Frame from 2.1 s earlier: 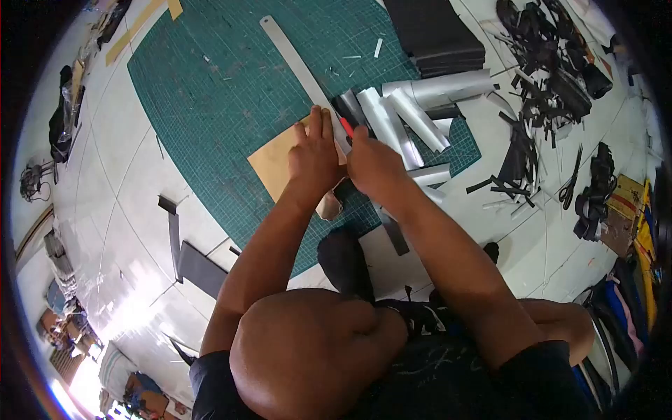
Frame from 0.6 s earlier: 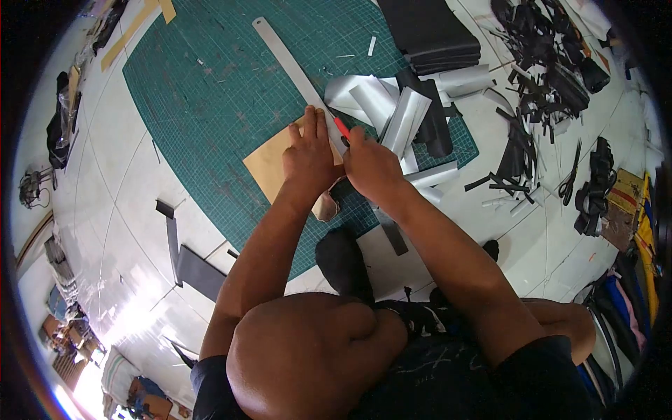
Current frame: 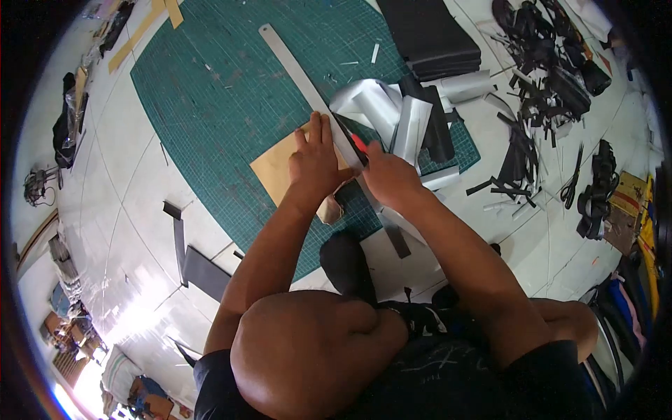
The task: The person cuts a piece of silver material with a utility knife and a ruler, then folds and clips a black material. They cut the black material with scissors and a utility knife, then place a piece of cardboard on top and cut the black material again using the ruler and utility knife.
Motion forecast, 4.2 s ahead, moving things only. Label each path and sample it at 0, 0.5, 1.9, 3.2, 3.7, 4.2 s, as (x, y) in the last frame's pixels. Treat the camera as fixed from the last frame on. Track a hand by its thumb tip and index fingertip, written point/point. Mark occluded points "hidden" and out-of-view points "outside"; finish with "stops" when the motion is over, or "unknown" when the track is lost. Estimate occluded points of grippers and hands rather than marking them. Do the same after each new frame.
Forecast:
red utility knife: (359, 144) (369, 101) (423, 202) (455, 151) (459, 166) (459, 166)
long steel ruler: (341, 139) (341, 141) (337, 140) (338, 134) (344, 115) (359, 101)
tan cardboard template with cut sheets: (281, 168) (284, 168) (284, 163) (301, 164) (307, 169) (299, 180)
bunch of silver and black offcuts: (404, 118) (408, 126) (495, 137) (518, 142) stops
left hand: (352, 175)/(321, 117) (353, 176)/(324, 117) (352, 173)/(325, 116) (281, 193)/(263, 188) (283, 188)/(284, 182) (284, 210)/(279, 194)
right hand: (367, 165)/(374, 155) (373, 114)/(382, 102) (410, 215)/(411, 198) (445, 161)/(464, 156) (377, 191)/(390, 173) (346, 211)/(352, 224)

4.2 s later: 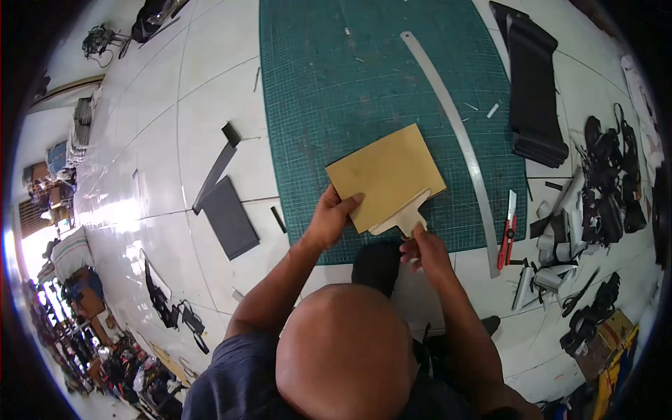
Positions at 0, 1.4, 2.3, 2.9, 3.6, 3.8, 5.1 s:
tan cardboard template with cut sheets: (385, 176) (224, 217) stops
large metal clip: (405, 217) (507, 191) (469, 229) stops
left hand: (360, 194)/(359, 179) (224, 254)/(233, 265) (379, 141)/(371, 131) (386, 127)/(372, 116) (408, 89)/(397, 74) (407, 90)/(398, 74) (412, 94)/(401, 80)
right hand: (412, 225)/(406, 240) (511, 199)/(505, 206) (549, 160)/(551, 174) (575, 144)/(590, 146) (538, 44)/(538, 23) (532, 42)/(529, 20) (520, 25)/(513, 13)

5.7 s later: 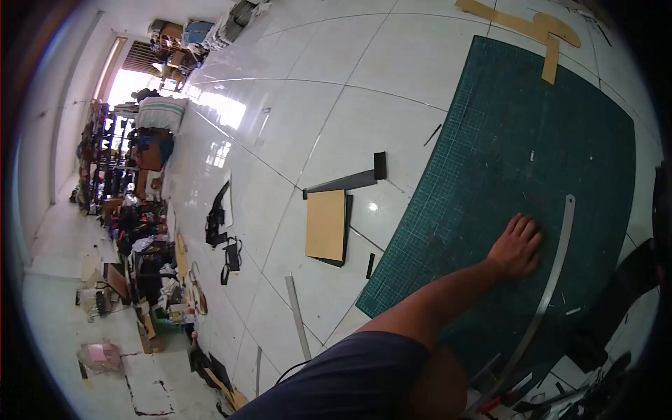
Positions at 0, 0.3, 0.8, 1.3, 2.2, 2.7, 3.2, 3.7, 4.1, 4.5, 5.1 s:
folded black material: (620, 299) hidden (615, 371) (502, 301) (462, 279) stops
left hand: (537, 257)/(540, 233) (535, 262)/(539, 231) (578, 343)/(606, 199) (463, 300)/(470, 283) (478, 300)/(500, 295) (479, 300)/(498, 297) (481, 299)/(493, 296) (479, 297)/(498, 293) (484, 297)/(495, 295) (483, 295)/(496, 293) (477, 296)/(497, 290)

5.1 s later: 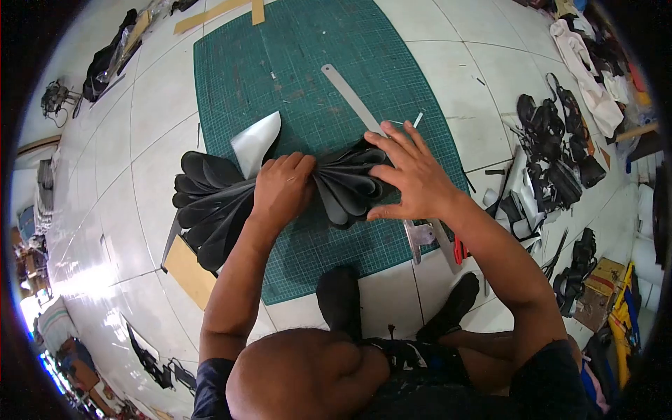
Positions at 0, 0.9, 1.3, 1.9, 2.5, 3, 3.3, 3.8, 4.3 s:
left hand: (305, 185)/(310, 163) (305, 179)/(310, 162) (307, 179)/(311, 165) (306, 182)/(311, 162) (313, 183)/(310, 169) (312, 188)/(314, 174) (314, 189)/(317, 174) (311, 189)/(315, 173) (319, 179)/(318, 160)
right hand: (368, 221)/(382, 179) (384, 214)/(390, 181) (355, 240)/(369, 212) (343, 243)/(353, 217) (365, 196)/(391, 147) (365, 198)/(373, 123) (359, 205)/(349, 133) (371, 184)/(365, 157) (364, 180)/(371, 154)

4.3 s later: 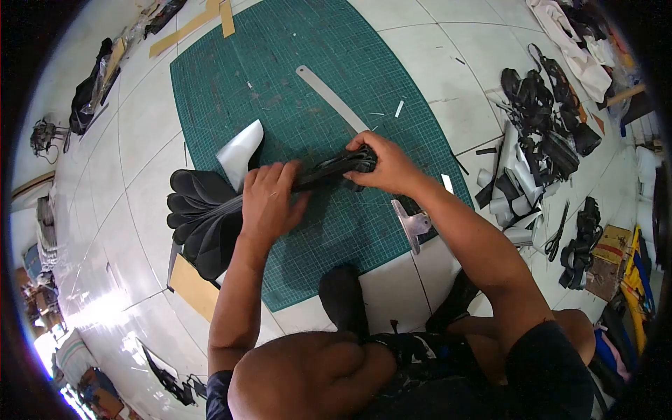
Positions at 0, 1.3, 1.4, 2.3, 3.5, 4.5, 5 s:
folded black material: (270, 193) (260, 196) (259, 195) (261, 195) (275, 189) (281, 192) (326, 161)
left hand: (302, 183)/(298, 164) (318, 180)/(315, 165) (317, 180)/(313, 168) (320, 181)/(318, 169) (208, 231)/(202, 215) (209, 234)/(204, 227) (263, 195)/(262, 198)
right hand: (348, 178)/(353, 150) (359, 204)/(350, 149) (349, 210)/(335, 136) (352, 176)/(352, 143) (352, 170)/(359, 157) (361, 160)/(367, 145) (392, 108)/(398, 102)

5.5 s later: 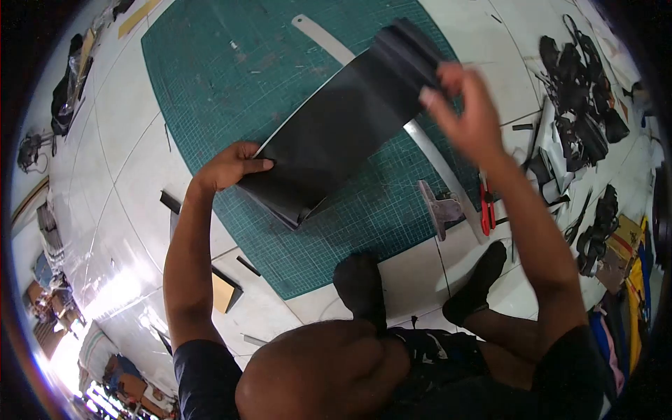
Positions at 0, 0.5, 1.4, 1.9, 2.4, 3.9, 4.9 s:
large metal clip: (440, 210) (441, 210) (369, 230) (330, 203) (322, 215) (246, 226) (246, 226)
folded black material: (336, 126) (345, 126) (340, 130) (343, 129) (340, 132) (294, 144) (269, 153)
left hand: (271, 166)/(273, 166) (273, 164)/(275, 163) (272, 164)/(272, 164) (272, 165)/(272, 164) (273, 168)/(273, 165) (306, 91)/(309, 78) (204, 201)/(181, 200)
right hand: (424, 98)/(438, 71) (444, 216)/(457, 201) (387, 222)/(384, 230) (349, 194)/(349, 205) (336, 204)/(341, 211) (334, 193)/(332, 167) (334, 245)/(332, 229)

